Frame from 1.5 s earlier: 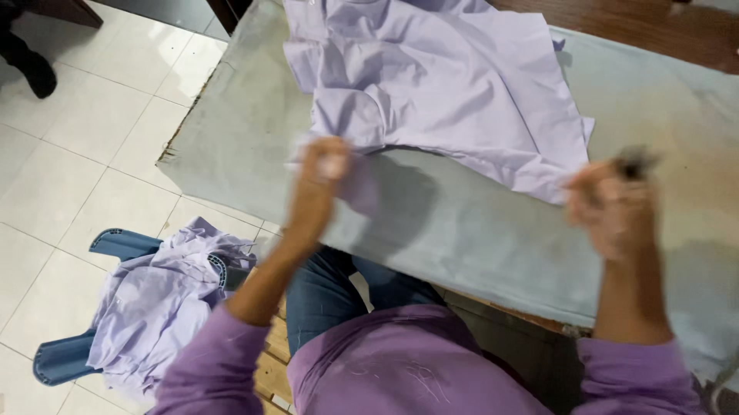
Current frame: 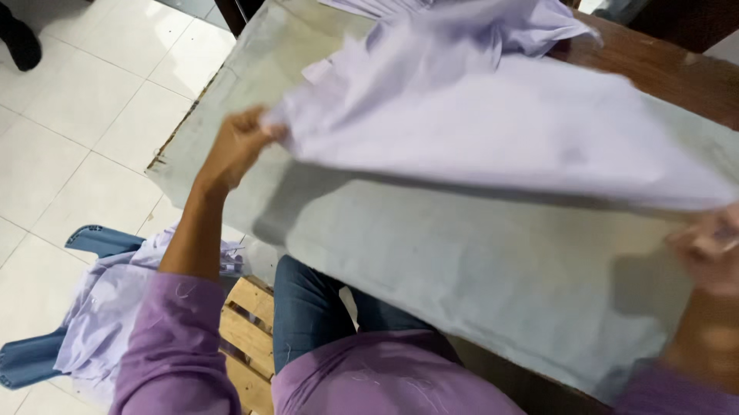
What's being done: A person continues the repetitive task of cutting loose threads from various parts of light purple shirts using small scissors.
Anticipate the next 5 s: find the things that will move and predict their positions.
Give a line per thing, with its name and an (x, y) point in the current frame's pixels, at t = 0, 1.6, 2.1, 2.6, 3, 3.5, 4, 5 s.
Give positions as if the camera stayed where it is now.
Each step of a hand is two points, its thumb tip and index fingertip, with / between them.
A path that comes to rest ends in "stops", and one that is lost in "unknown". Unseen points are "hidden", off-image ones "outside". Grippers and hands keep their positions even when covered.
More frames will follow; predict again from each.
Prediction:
light purple shirt: (485, 115) (487, 82) (432, 172) (429, 183) (433, 182) (467, 133) (470, 122) (467, 230)
small black thread scissors: (725, 234) outside (617, 284) (633, 295) (578, 163) (636, 43) (570, 24) (457, 329)
right hand: (711, 207)/(723, 219) outside (587, 278)/(587, 282) (601, 281)/(611, 271) (564, 172)/(582, 171) (630, 40)/(617, 39) (532, 44)/(515, 26) (422, 334)/(430, 324)

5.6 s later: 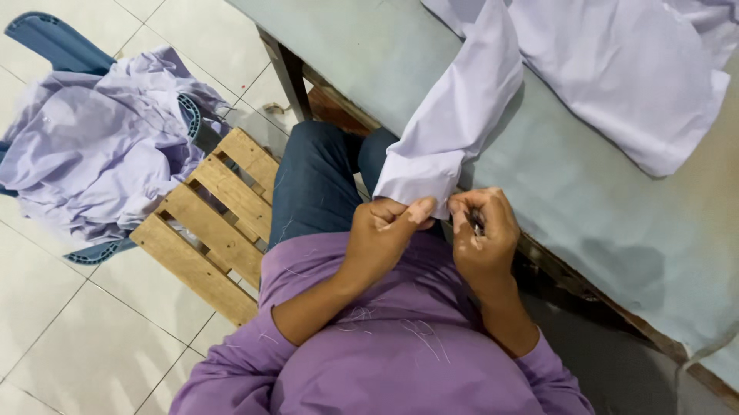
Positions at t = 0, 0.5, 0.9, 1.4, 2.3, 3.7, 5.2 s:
light purple shirt: (566, 58) (613, 12) outside outside outside outside outside
small black thread scissors: (476, 221) (551, 151) (572, 95) (566, 86) (615, 133) (615, 150) (591, 185)
left hand: (424, 208)/(421, 221) (502, 134)/(479, 154) (533, 43)/(526, 44) outside (577, 83)/(569, 83) (587, 99)/(564, 124) (571, 147)/(543, 164)
right hand: (457, 199)/(456, 200) (533, 132)/(528, 135) (568, 107)/(587, 80) (564, 98)/(594, 65) (606, 112)/(619, 95) (601, 131)/(605, 121) (579, 180)/(591, 178)

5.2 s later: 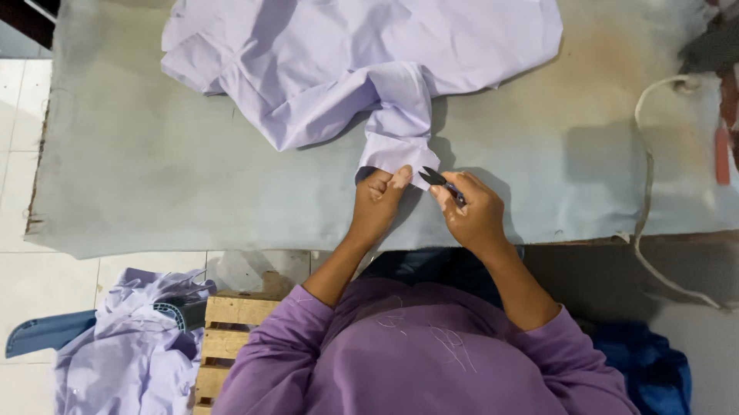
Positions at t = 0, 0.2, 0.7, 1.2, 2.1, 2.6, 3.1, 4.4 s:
small black thread scissors: (442, 184) (441, 186) (437, 181) (457, 190) (475, 165) (447, 190) (458, 211) (451, 202)
left hand: (409, 169)/(400, 194) (411, 173)/(399, 202) (412, 178)/(398, 205) (411, 176)/(400, 199) (453, 199)/(459, 170) (415, 172)/(424, 181) (419, 176)/(426, 176) (423, 194)/(431, 191)
right hand: (431, 188)/(439, 179) (432, 189)/(439, 183) (426, 180)/(430, 166) (439, 190)/(445, 181) (446, 171)/(452, 176) (423, 188)/(428, 171) (445, 216)/(449, 217) (429, 196)/(436, 187)

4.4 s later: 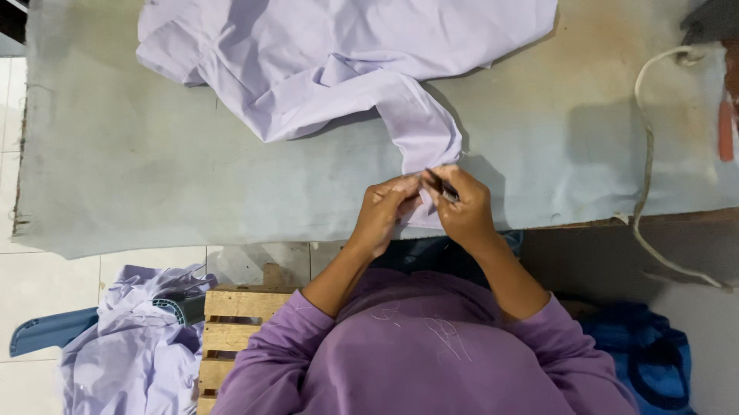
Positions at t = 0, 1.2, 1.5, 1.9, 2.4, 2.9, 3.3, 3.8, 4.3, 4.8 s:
small black thread scissors: (443, 188) (434, 187) (472, 243) (448, 187) (456, 205) (449, 192) (460, 180) (451, 182) (453, 177) (449, 182)
left hand: (415, 180)/(424, 177) (411, 179)/(420, 179) (406, 181)/(413, 180) (410, 181)/(417, 180) (415, 175)/(418, 169) (417, 179)/(420, 172) (411, 180)/(416, 173) (404, 168)/(412, 166) (408, 176)/(415, 173) (412, 178)/(420, 174)
right hand: (421, 182)/(427, 173) (418, 184)/(421, 177) (439, 243)/(445, 250) (432, 177)/(436, 174) (443, 214)/(442, 212) (443, 190)/(443, 199) (437, 170)/(439, 171) (437, 188)/(445, 186) stops

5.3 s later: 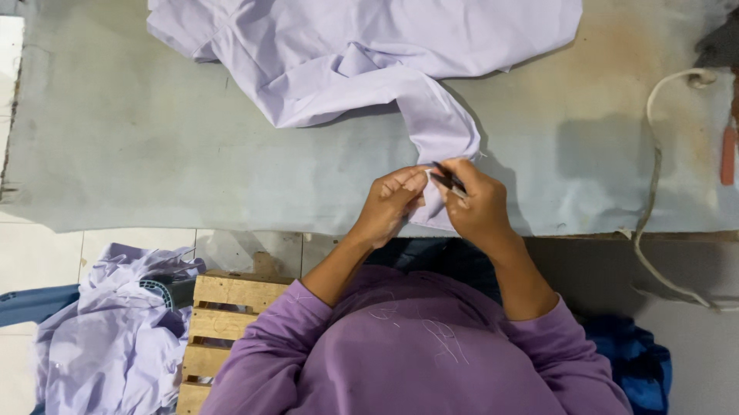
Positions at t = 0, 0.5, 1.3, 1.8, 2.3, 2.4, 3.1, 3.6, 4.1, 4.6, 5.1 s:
light purple shirt: (358, 46) (360, 49) (363, 52) (367, 50) (366, 41) (369, 40) (372, 49) (373, 50) (349, 41) (351, 42) (360, 41)
small black thread scissors: (448, 180) (458, 206) (494, 189) (513, 180) (507, 184) (509, 186) (524, 213) (504, 223) (504, 188) stops
left hand: (421, 176)/(431, 170) (400, 166)/(410, 161) (381, 153)/(395, 158) (393, 152)/(418, 158) (396, 144)/(420, 158) (392, 137)/(423, 152) (439, 175)/(420, 172) (471, 170)/(451, 163) (469, 150)/(459, 146) (466, 151)/(457, 142) (472, 150)/(461, 141)
right hand: (435, 180)/(435, 175) (430, 201)/(440, 206) (468, 187)/(482, 179) (489, 186)/(486, 179) (476, 190)/(475, 183) (476, 189)/(475, 183) (487, 209)/(498, 202) (481, 201)/(486, 192) (485, 181)/(482, 184) (493, 182)/(504, 178) (495, 182)/(498, 184)

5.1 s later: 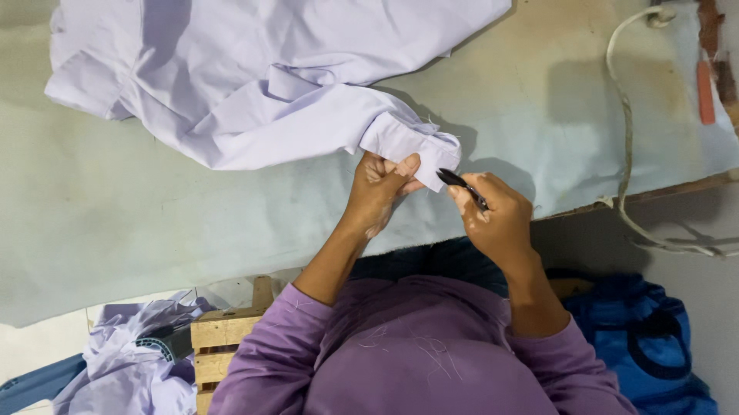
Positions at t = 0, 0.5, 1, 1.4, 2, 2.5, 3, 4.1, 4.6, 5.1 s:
light purple shirt: (275, 67) (273, 69) (275, 69) (275, 67) (273, 67) (283, 75) (278, 87) (279, 92) (281, 91) (274, 97)
small black thread scissors: (461, 187) (468, 179) (450, 188) (446, 194) (455, 224) (441, 180) (452, 181) (423, 211) (427, 213) (452, 195)
left hand: (421, 155)/(411, 145) (423, 155)/(412, 142) (426, 173)/(417, 146) (420, 181)/(422, 157) (407, 168)/(424, 170) (369, 232)/(375, 233) (422, 221)/(416, 209) (402, 200)/(400, 204) (402, 199)/(399, 203) (367, 221)/(371, 227)
right hand: (451, 185)/(455, 185) (458, 178)/(460, 179) (435, 194)/(437, 188) (425, 189)/(424, 176) (430, 218)/(426, 210) (422, 190)/(421, 182) (425, 183)/(424, 179) (425, 218)/(427, 204) (427, 220)/(429, 205) (442, 202)/(445, 190)

